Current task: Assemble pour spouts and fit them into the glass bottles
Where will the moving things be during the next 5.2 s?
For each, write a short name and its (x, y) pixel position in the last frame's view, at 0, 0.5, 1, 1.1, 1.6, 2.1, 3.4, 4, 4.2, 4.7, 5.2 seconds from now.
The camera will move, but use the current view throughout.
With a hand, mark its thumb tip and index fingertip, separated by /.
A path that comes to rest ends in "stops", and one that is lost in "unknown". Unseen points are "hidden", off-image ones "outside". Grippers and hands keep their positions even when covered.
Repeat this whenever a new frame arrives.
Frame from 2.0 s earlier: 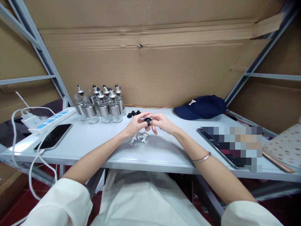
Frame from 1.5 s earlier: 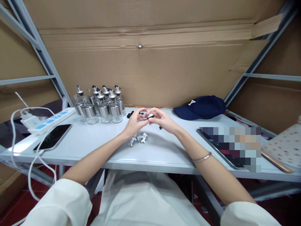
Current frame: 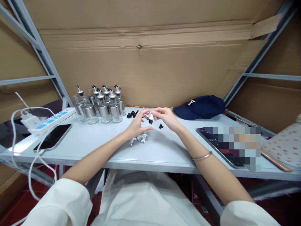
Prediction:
small black spout lever cap: hidden hidden (160, 119) (164, 121) (157, 109) (151, 110) (148, 109) stops
left hand: (152, 128)/(151, 112) (151, 125)/(150, 110) (151, 125)/(150, 109) (151, 125)/(150, 109) (151, 126)/(150, 109) (151, 127)/(151, 111) (149, 123)/(147, 107) stops
right hand: (151, 112)/(153, 116) (154, 114)/(153, 119) (162, 121)/(161, 122) (166, 122)/(164, 122) (160, 111)/(158, 110) (155, 111)/(152, 110) (153, 112)/(148, 110) stops

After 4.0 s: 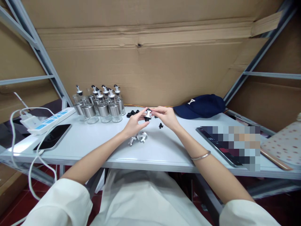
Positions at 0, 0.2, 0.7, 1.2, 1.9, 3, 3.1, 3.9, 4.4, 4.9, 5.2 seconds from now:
right hand: (151, 113)/(149, 110) (151, 114)/(150, 111) (151, 113)/(148, 109) (151, 112)/(149, 109) (151, 114)/(150, 113) (148, 118)/(148, 111) (148, 119)/(148, 112) (147, 116)/(150, 113) (146, 118)/(150, 109) (146, 119)/(147, 111) (149, 115)/(148, 110)

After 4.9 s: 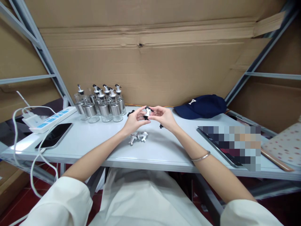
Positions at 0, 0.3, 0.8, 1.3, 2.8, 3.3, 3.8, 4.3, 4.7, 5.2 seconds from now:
silver and black pour spout: (147, 114) (148, 113) (147, 112) (147, 112) (160, 110) stops
small black spout lever cap: (148, 108) (149, 107) (148, 107) (147, 107) (162, 104) stops
glass bottle with steel sleeve: (91, 110) (91, 110) (91, 110) (91, 110) (90, 105) (115, 102) (114, 106) (111, 106) stops
glass bottle with steel sleeve: (80, 107) (80, 107) (80, 107) (80, 107) (80, 107) (80, 107) (80, 107) (80, 107) (72, 108) (117, 103)
left hand: (151, 123)/(147, 107) (150, 121)/(147, 107) (149, 119)/(147, 107) (149, 119)/(146, 106) (95, 93)/(89, 86) (121, 91)/(118, 86) (117, 98)/(115, 93) (71, 89)/(68, 89) (66, 93)/(68, 95) (116, 86)/(118, 90)
right hand: (147, 118)/(148, 111) (150, 114)/(149, 109) (149, 116)/(148, 109) (149, 116)/(148, 110) (158, 102)/(156, 108) (158, 103)/(155, 108) (157, 104)/(155, 109) stops

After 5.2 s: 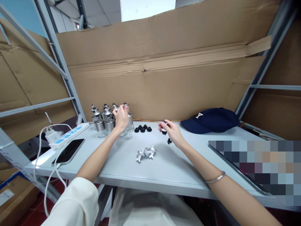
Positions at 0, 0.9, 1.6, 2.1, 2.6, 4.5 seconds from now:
silver and black pour spout: (164, 128) (164, 128) (164, 129) (164, 129) (164, 128) (173, 127)
small black spout lever cap: (166, 122) (165, 122) (165, 123) (164, 122) (165, 121) (173, 118)
glass bottle with steel sleeve: (121, 126) (121, 126) hidden hidden (123, 126) (173, 150)
left hand: (124, 106)/(126, 108) (122, 114)/(122, 113) (135, 121)/(136, 120) (134, 121)/(135, 122) (125, 115)/(122, 107) (176, 134)/(180, 139)
right hand: (160, 122)/(159, 126) (160, 123)/(159, 127) (160, 122)/(159, 127) (160, 122)/(160, 126) (161, 121)/(160, 126) (172, 118)/(170, 126)

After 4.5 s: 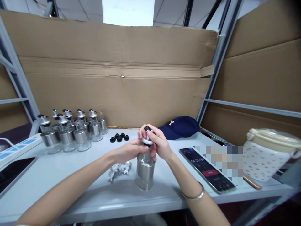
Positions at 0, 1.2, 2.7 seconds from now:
silver and black pour spout: (148, 139) (146, 144) (66, 125)
small black spout lever cap: (148, 129) (146, 136) (64, 120)
glass bottle with steel sleeve: (146, 168) (145, 170) (71, 146)
left hand: (150, 148)/(154, 151) (146, 139)/(149, 148) (63, 123)/(72, 126)
right hand: (147, 130)/(145, 137) (148, 142)/(143, 139) (80, 132)/(80, 126)

